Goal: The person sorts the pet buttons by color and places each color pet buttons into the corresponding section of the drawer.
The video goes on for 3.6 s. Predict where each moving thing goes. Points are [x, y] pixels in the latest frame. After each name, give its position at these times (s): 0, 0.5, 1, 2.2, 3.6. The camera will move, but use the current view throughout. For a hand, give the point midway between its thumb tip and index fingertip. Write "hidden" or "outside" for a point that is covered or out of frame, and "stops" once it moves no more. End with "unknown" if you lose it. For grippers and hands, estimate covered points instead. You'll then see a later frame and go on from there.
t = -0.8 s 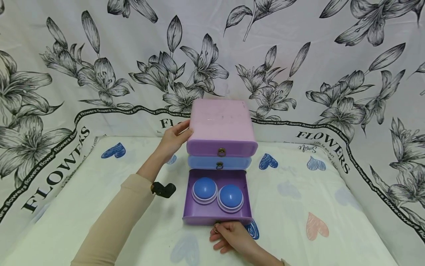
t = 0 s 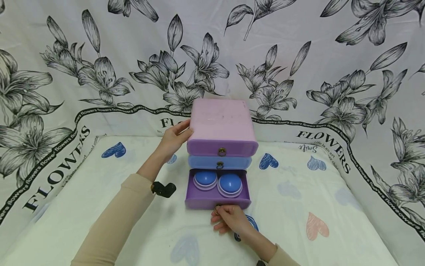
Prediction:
purple plastic drawer: [218, 192] [218, 186] [217, 181] [217, 174] [218, 174]
right hand: [209, 213] [209, 201] [209, 192] [209, 181] unknown

